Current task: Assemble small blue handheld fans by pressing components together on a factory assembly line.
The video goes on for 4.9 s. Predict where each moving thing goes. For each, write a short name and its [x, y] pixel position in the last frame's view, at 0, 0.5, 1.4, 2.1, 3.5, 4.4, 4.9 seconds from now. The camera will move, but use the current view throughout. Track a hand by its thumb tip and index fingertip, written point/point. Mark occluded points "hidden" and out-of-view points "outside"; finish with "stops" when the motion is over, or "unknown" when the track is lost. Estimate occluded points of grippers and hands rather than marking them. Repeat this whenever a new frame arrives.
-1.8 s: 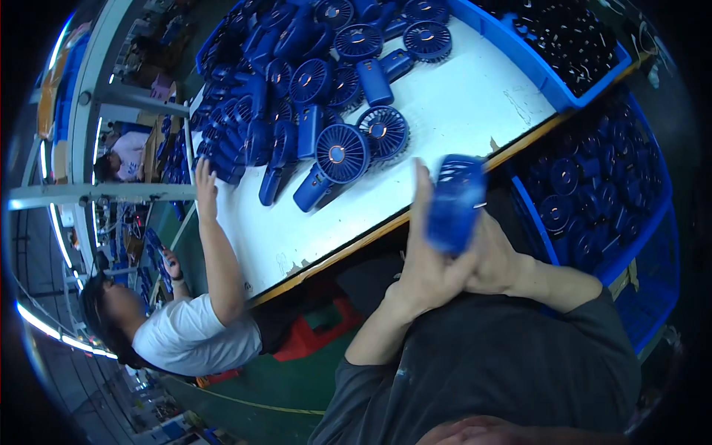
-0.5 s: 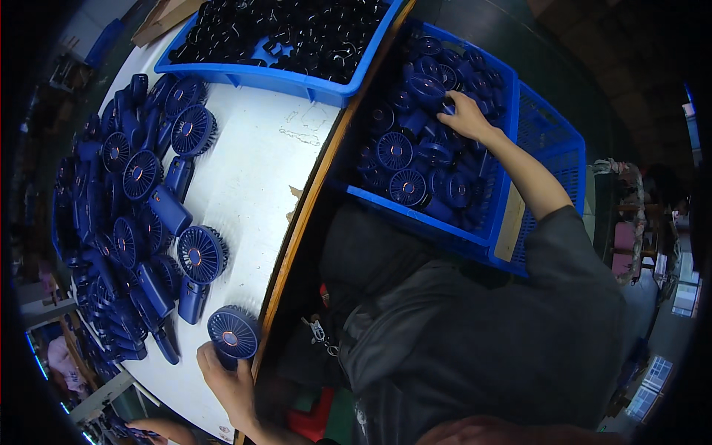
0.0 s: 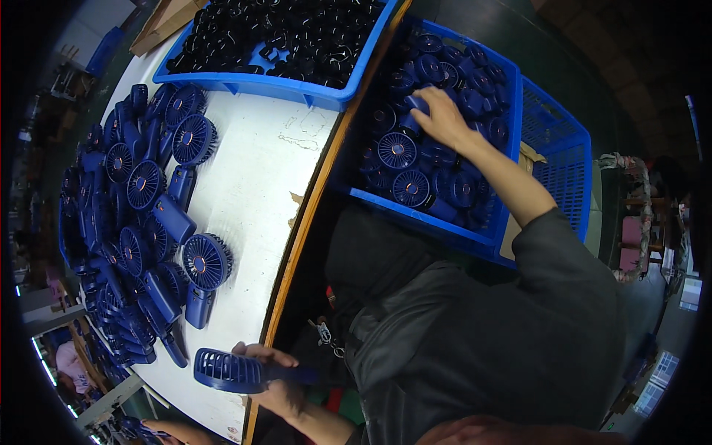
blue handheld fan: [243, 373] [280, 311] [197, 368] [194, 395] [442, 71] [438, 69] hidden
blue handheld fan: hidden hidden hidden hidden [138, 409] [251, 306] [228, 336]
small black plastic cover: hidden hidden [211, 183] [234, 361] hidden hidden hidden
left hand: [271, 367]/[240, 344] [246, 325]/[264, 287] [268, 320]/[253, 299] [232, 366]/[249, 318] [140, 420]/[135, 393] [215, 323]/[238, 277] [288, 354]/[257, 310]
right hand: [411, 114]/[413, 95] [336, 338]/[323, 311] [227, 202]/[194, 182] [262, 359]/[223, 356] [453, 74]/[465, 61] [298, 338]/[286, 312] [274, 52]/[270, 50]

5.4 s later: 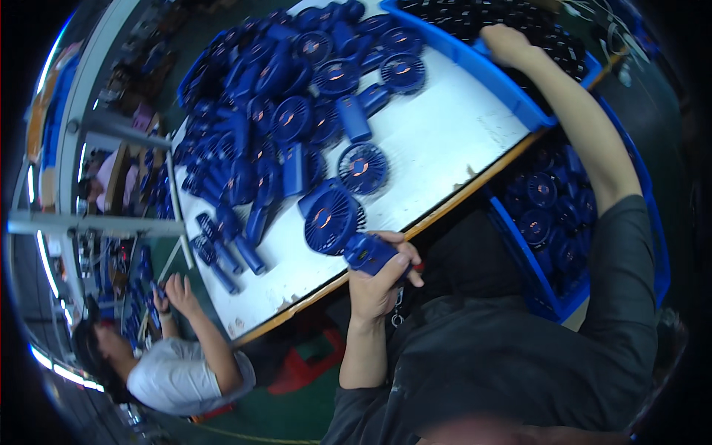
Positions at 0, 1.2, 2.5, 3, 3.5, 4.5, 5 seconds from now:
blue handheld fan: [347, 233] [340, 252] [364, 243] [409, 235] [586, 175] [593, 122] hidden
blue handheld fan: [212, 260] [212, 260] [212, 260] [212, 260] [214, 271] [217, 294] [369, 256]
small black plastic cover: hidden [370, 250] [369, 257] [426, 267] hidden hidden hidden
left hand: [405, 255]/[399, 235] [383, 263]/[384, 243] [336, 251]/[388, 222] [421, 270]/[337, 217] [205, 263]/[192, 269] [222, 314]/[233, 296] [347, 285]/[356, 238]
right hand: [495, 45]/[489, 37] [396, 254]/[380, 240] [385, 273]/[363, 246] [420, 290]/[402, 257] [575, 199]/[579, 189] [591, 111]/[593, 118] [500, 225]/[492, 209]

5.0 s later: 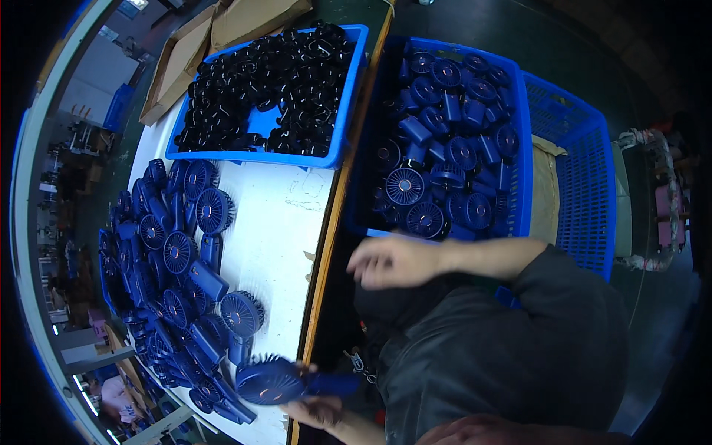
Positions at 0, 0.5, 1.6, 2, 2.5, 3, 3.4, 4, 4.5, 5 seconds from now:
blue handheld fan: [284, 382] [288, 341] [270, 370] [286, 359] [287, 359] [387, 191] [431, 89] hidden hidden hidden
small black plastic cover: hidden hidden hidden [289, 372] [304, 366] [408, 182] [446, 105] hidden hidden hidden
left hand: [285, 410]/[270, 371] [292, 363]/[311, 313] [315, 359]/[307, 347] [321, 378]/[332, 346] [285, 368]/[295, 334] [372, 341]/[310, 309] [352, 342]/[330, 321] [268, 417]/[253, 409] [222, 417]/[221, 429] [230, 418]/[219, 422]
right hand: [367, 277]/[355, 265] [335, 353]/[328, 326] [218, 157]/[222, 142] [310, 368]/[289, 362] [332, 369]/[292, 359] [405, 239]/[397, 218] [445, 116]/[449, 91] [427, 146]/[424, 131] [372, 282]/[358, 280] [340, 362]/[327, 362]

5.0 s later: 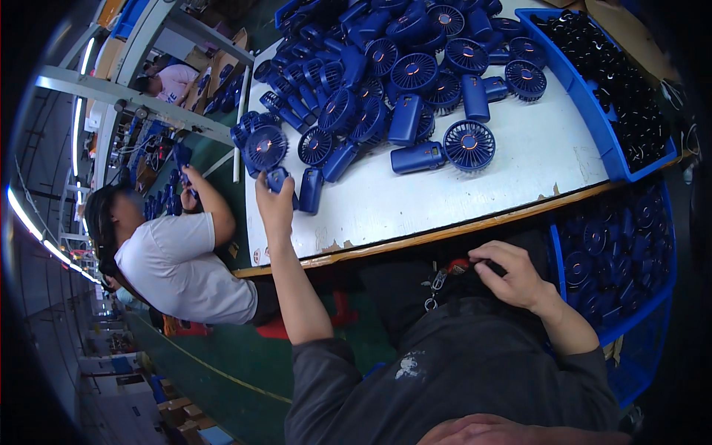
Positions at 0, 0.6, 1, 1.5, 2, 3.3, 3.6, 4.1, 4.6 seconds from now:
blue handheld fan: [268, 157] [428, 231] [429, 207] [441, 214] [436, 211] [445, 215] [559, 231] [644, 278] [636, 300]
blue handheld fan: [314, 160] [314, 160] [314, 160] [314, 160] [314, 160] [314, 160] [307, 158] [300, 156] [295, 197]
small black plastic cover: hidden hidden hidden hidden [602, 65] hidden [553, 259] [639, 294] hidden
left hand: [290, 181]/[270, 173] [386, 215]/[430, 204] [447, 274]/[452, 243] [451, 261]/[446, 238] [448, 247]/[442, 228] [439, 229]/[464, 216] [391, 197]/[356, 156] [298, 171]/[273, 161] [287, 205]/[282, 175]
right hand: [480, 267]/[474, 254] [429, 283]/[437, 255] [595, 87]/[592, 78] [589, 93]/[586, 87] [598, 80]/[594, 67] [460, 263]/[455, 218] [539, 284]/[535, 247] [633, 287]/[636, 289] [614, 296]/[624, 294]

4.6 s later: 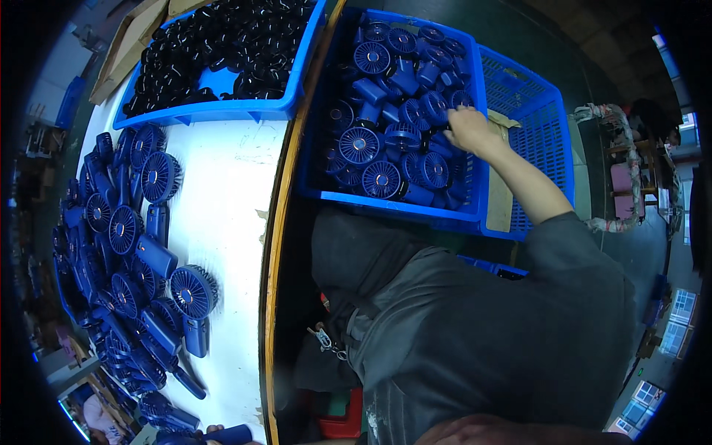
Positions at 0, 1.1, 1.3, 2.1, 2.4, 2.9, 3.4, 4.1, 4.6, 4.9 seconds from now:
blue handheld fan: [206, 436] [229, 351] [225, 353] [248, 333] [247, 314] [408, 63] [433, 69] hidden hidden hidden
small black plastic cover: hidden hidden [177, 66] [244, 347] hidden hidden hidden hidden hidden hidden
left hand: outside/[187, 434] [292, 349]/[271, 337] [277, 344]/[259, 328] [270, 358]/[272, 315] [240, 336]/[251, 295] [354, 284]/[286, 247] [251, 369]/[226, 356] [185, 416]/[186, 427] [185, 409]/[178, 422] [192, 422]/[189, 432]
right hand: [439, 134]/[445, 118] [223, 79]/[221, 76] [200, 85]/[194, 81] [267, 345]/[247, 333] [284, 344]/[258, 327] [406, 107]/[406, 96] [440, 61]/[444, 56] [329, 243]/[315, 238] [318, 297]/[306, 295] [302, 321]/[290, 316]

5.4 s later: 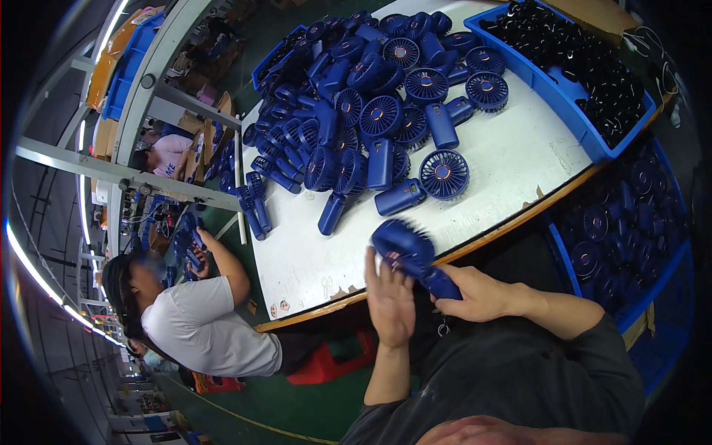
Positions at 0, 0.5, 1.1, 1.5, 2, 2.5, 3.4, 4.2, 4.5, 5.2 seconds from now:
blue handheld fan: [413, 256] [438, 246] [406, 256] [398, 248] [393, 252] [430, 249] [485, 251] [670, 236] [662, 237] [665, 244]
blue handheld fan: hidden hidden hidden hidden hidden hidden hidden [296, 223] [289, 224] [273, 238]
small black plastic cover: hidden hidden hidden [512, 160] [454, 261] [429, 259] hidden hidden hidden hidden
left hand: [404, 290]/[378, 247] [456, 296]/[474, 252] [443, 304]/[443, 284] [456, 262]/[447, 241] [443, 268]/[433, 246] [406, 269]/[451, 249] [493, 280]/[440, 225] [306, 237]/[277, 230] [296, 217]/[267, 211] [268, 213]/[254, 218]
right hand: [438, 302]/[429, 279] [485, 264]/[484, 237] [565, 92]/[562, 87] [519, 147]/[515, 145] [468, 271]/[466, 254] [441, 279]/[425, 253] [466, 304]/[460, 280] [656, 248]/[665, 250] [648, 256]/[660, 252] [590, 244]/[591, 232]

